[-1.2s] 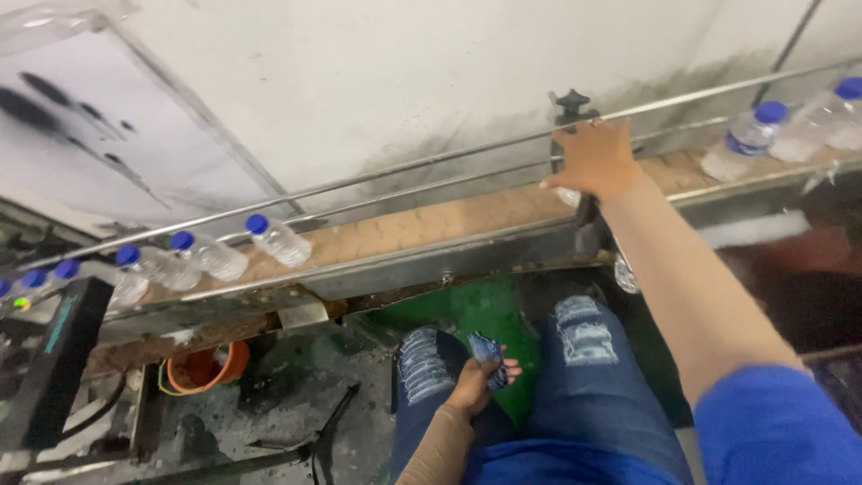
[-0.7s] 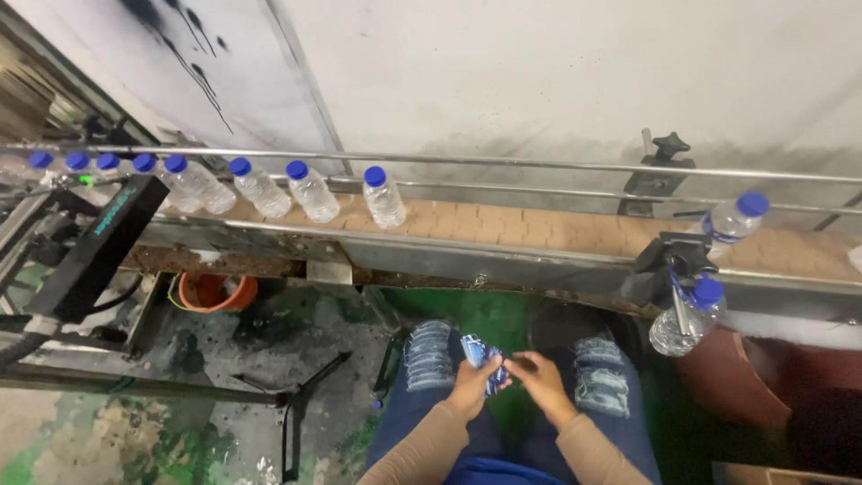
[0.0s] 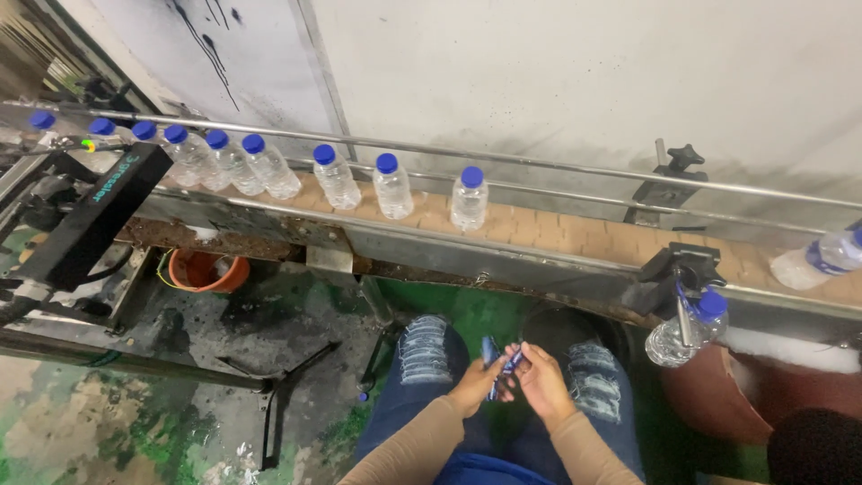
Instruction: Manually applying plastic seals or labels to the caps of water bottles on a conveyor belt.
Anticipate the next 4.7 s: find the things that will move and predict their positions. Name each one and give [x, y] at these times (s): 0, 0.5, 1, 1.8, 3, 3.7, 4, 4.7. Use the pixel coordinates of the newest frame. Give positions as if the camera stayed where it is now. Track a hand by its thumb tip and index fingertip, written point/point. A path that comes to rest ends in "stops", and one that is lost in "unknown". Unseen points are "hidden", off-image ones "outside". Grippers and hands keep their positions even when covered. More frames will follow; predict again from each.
bunch of blue plastic labels: [490, 366] [494, 398] [490, 376] [500, 370] [482, 361] [477, 350] [465, 352] [493, 363]
blue plastic sleeve label: [513, 361] [492, 366] [512, 331] [593, 199] outside outside outside hidden
blue plastic sleeve label: hidden hidden hidden hidden [558, 185] [662, 231] stops
blue plastic sleeve label: hidden hidden hidden hidden hidden hidden [486, 352] [614, 211]
left hand: [505, 355]/[511, 367] [513, 382]/[512, 389] [497, 378]/[505, 372] [514, 373]/[514, 376] [488, 358]/[501, 352] [496, 354]/[492, 350] [478, 346]/[482, 342] [496, 359]/[505, 366]
right hand: [522, 345]/[515, 350] [501, 359]/[493, 353] [514, 324]/[514, 323] [606, 216]/[590, 195] [554, 202]/[556, 198] [555, 255]/[567, 225] [482, 358]/[485, 362] [612, 226]/[607, 187]

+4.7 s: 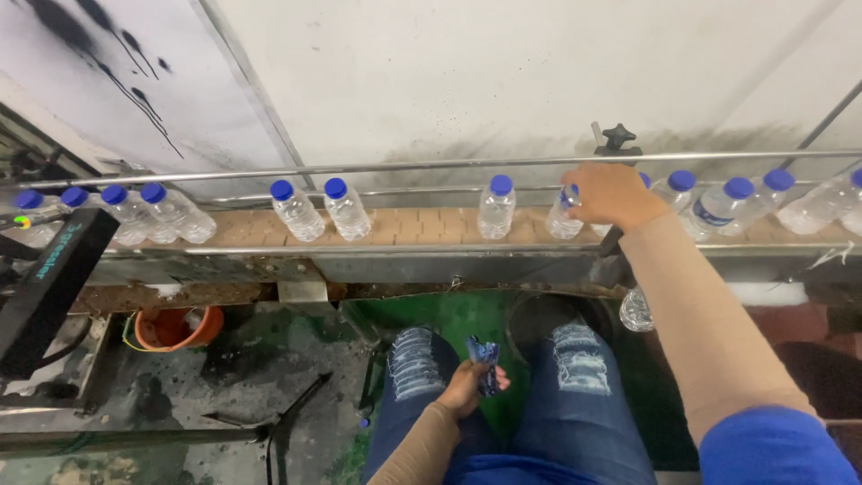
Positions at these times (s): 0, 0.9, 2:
bunch of blue plastic labels: [485, 365] [458, 357] [478, 364]
blue plastic sleeve label: [570, 198] [682, 213] [682, 213]
blue plastic sleeve label: hidden [477, 351] [508, 200]
left hand: [487, 360]/[497, 365] [471, 343]/[477, 346] [483, 360]/[493, 347]
right hand: [570, 213]/[559, 177] [479, 347]/[479, 344] [506, 215]/[493, 193]

